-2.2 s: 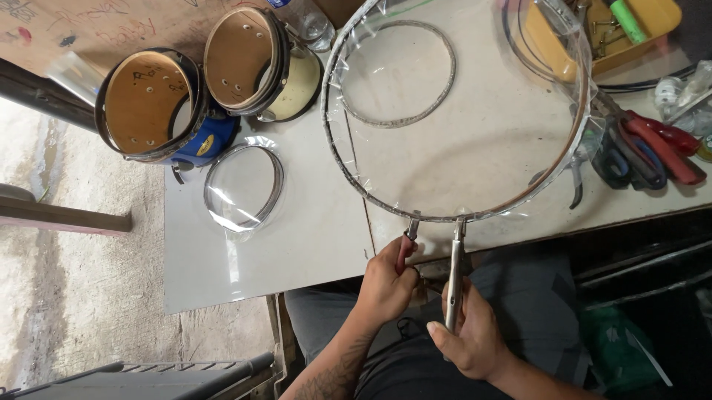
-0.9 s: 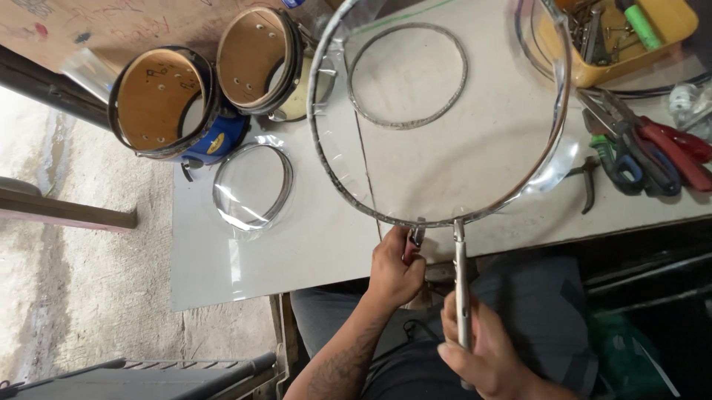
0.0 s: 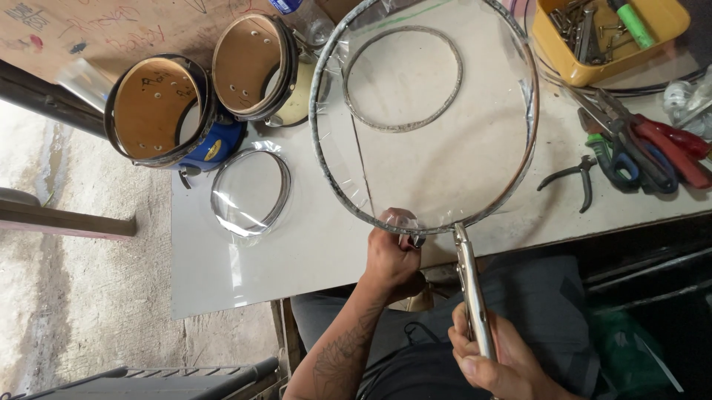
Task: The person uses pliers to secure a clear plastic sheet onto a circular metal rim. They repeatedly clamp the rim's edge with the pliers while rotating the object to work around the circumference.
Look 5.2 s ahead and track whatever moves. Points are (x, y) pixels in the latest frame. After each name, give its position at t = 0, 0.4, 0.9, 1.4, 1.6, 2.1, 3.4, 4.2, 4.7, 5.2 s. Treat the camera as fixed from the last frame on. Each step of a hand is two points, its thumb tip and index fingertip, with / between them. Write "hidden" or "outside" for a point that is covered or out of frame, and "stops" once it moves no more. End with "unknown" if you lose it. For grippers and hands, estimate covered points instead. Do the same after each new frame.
metal rim with clear plastic sheet: (424, 107) (428, 106) (423, 102) (469, 146) (449, 155) (445, 166) (446, 168) (469, 187) (472, 180) (473, 176)
red-handled slip-joint pliers: (409, 241) (414, 239) (410, 235) (366, 232) (355, 234) (348, 237) stops
silver locking pliers: (473, 298) (473, 296) (468, 294) (484, 274) (468, 276) (441, 276) (305, 230) stops
left hand: (403, 241)/(420, 230) (404, 243)/(414, 208) (399, 240)/(402, 242) (363, 244)/(355, 226) (347, 250)/(345, 226) (432, 260)/(435, 282) (372, 242)/(373, 230) (430, 255)/(430, 251) (440, 240)/(446, 253) (433, 235)/(439, 244)
right hand: (463, 363)/(460, 336) (462, 357)/(458, 333) (456, 353)/(454, 331) (475, 298)/(477, 299) (455, 297)/(463, 304) (445, 283)/(436, 306) (521, 185)/(534, 166) (505, 243)/(506, 258) (503, 242)/(504, 255) (503, 240)/(498, 252)

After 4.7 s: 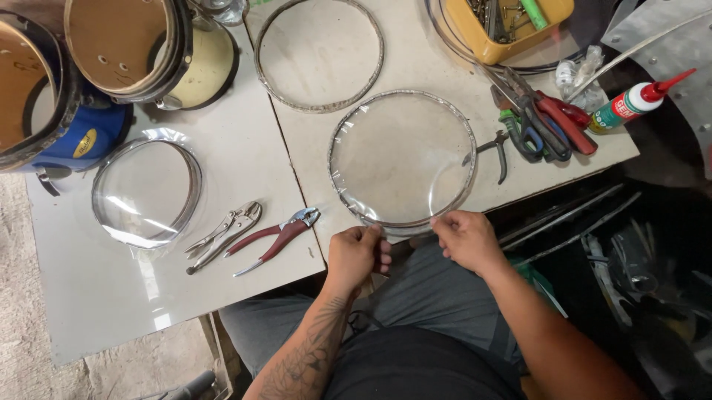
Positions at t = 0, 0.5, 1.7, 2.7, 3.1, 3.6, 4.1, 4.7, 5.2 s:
left hand: (378, 227)/(384, 240) (369, 223)/(377, 230) (395, 232)/(392, 230) (388, 229)/(384, 230) (386, 228)/(382, 229) (387, 228)/(381, 230) (387, 228)/(381, 231) (396, 236)/(392, 240) (401, 248)/(390, 233)
right hand: (436, 222)/(438, 234) (435, 220)/(432, 231) (429, 230)/(432, 243) (433, 228)/(433, 237) (422, 245)/(431, 224) (419, 228)/(419, 230) (420, 222)/(422, 221) (418, 254)/(416, 271) (425, 235)/(423, 249)

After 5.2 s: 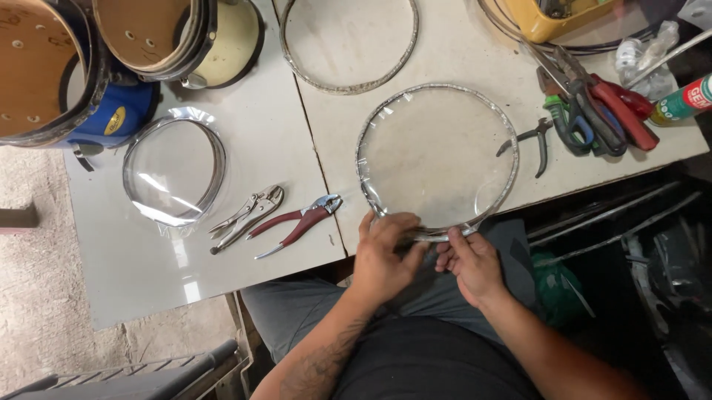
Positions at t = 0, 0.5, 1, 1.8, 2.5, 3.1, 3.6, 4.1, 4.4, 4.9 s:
metal rim with clear plastic sheet: (437, 161) (436, 163) (438, 163) (435, 164) (423, 157) (420, 153) (421, 152) (418, 160) (414, 163) (407, 174)
left hand: (426, 242)/(416, 227) (375, 240)/(374, 233) (388, 230)/(391, 209) (398, 234)/(395, 220) (409, 237)/(404, 226) (405, 218)/(395, 221) (404, 220)/(395, 224) (390, 249)/(383, 246) (403, 251)/(408, 256) (402, 242)/(406, 266)
right hand: (452, 228)/(449, 242) (464, 237)/(469, 245) (409, 247)/(413, 227) (411, 232)/(415, 237) (424, 228)/(432, 231) (422, 221)/(426, 223) (417, 233)/(424, 225) (415, 241)/(423, 234) (416, 243)/(424, 243) (419, 245)/(421, 248)

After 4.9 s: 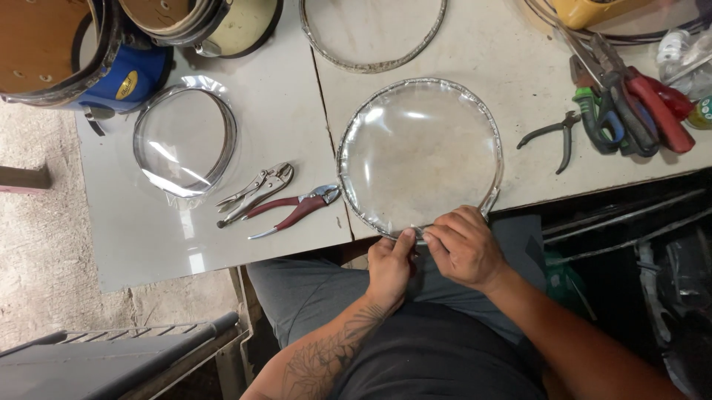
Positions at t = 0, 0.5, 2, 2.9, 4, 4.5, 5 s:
left hand: (409, 230)/(411, 255) (409, 232)/(411, 258) (412, 229)/(414, 258) (513, 187)/(474, 181) (492, 171)/(478, 179) (398, 159)/(385, 146) (277, 236)/(282, 197)
right hand: (426, 234)/(428, 237) (427, 246)/(431, 257) (426, 224)/(435, 254) (455, 214)/(447, 238) (429, 214)/(432, 244) (428, 217)/(433, 243) (433, 218)/(439, 244)

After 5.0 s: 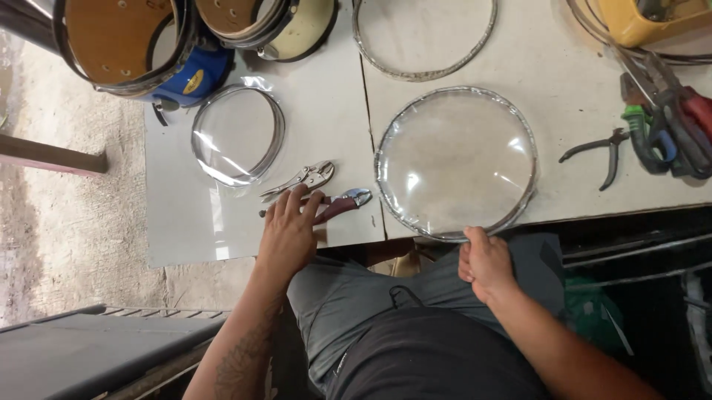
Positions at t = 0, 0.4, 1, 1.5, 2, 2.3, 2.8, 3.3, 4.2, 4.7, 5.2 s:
red-handled slip-joint pliers: (332, 209) (339, 212) (357, 226) (407, 274) (412, 278) (417, 278) (422, 281) (403, 282) (338, 205) stops
silver locking pliers: (298, 183) (298, 183) (298, 183) (298, 183) (298, 183) (298, 183) (298, 183) (298, 183) (299, 183) (270, 202) (255, 233)
left hand: (312, 231)/(320, 194) (321, 239)/(317, 217) (358, 249)/(346, 259) (391, 317)/(413, 303) (410, 314)/(426, 297) (413, 308)/(425, 292) (426, 310)/(427, 299) (397, 314)/(421, 295) (291, 205)/(284, 184) (286, 216)/(289, 212) (279, 260)/(276, 225)
right hand: (465, 228)/(470, 254) (467, 226)/(471, 251) (456, 225)/(455, 247) (451, 230)/(458, 252) (449, 231)/(456, 252) (448, 232)/(454, 257) (447, 234)/(455, 256) (446, 232)/(459, 255) (446, 233)/(447, 254) (446, 235)/(460, 256) (447, 231)/(464, 256)

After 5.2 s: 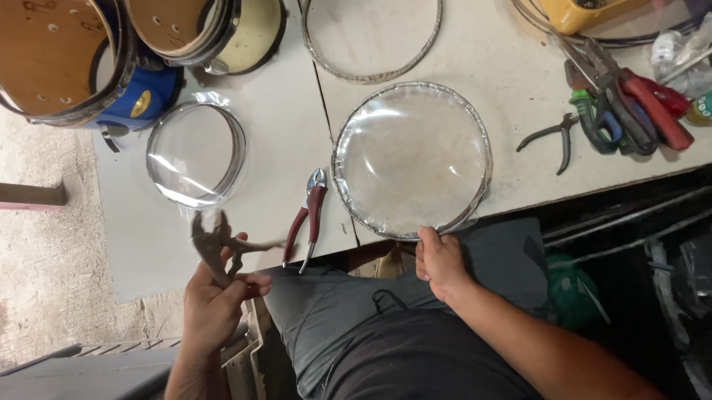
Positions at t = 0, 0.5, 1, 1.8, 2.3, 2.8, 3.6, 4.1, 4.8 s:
metal rim with clear plastic sheet: (412, 161) (412, 161) (412, 159) (414, 159) (417, 157) (419, 155) (390, 87) (329, 113) (382, 115)
silver locking pliers: (220, 258) (333, 293) (385, 276) (391, 275) (394, 272) (394, 273) (398, 266) (388, 273) (413, 281)
left hand: (250, 283)/(243, 246) (324, 340)/(356, 281) (380, 329)/(402, 285) (393, 328)/(399, 310) (396, 316)/(402, 305) (395, 312)/(392, 305) (411, 279)/(408, 276) (411, 280)/(411, 287) (430, 285)/(425, 295)
right hand: (419, 231)/(438, 254) (421, 231)/(435, 253) (420, 232)/(435, 253) (420, 233)/(433, 251) (419, 236)/(433, 252) (420, 262)/(428, 277) (401, 324)/(407, 250) (441, 253)/(432, 222) (500, 169)/(501, 157)

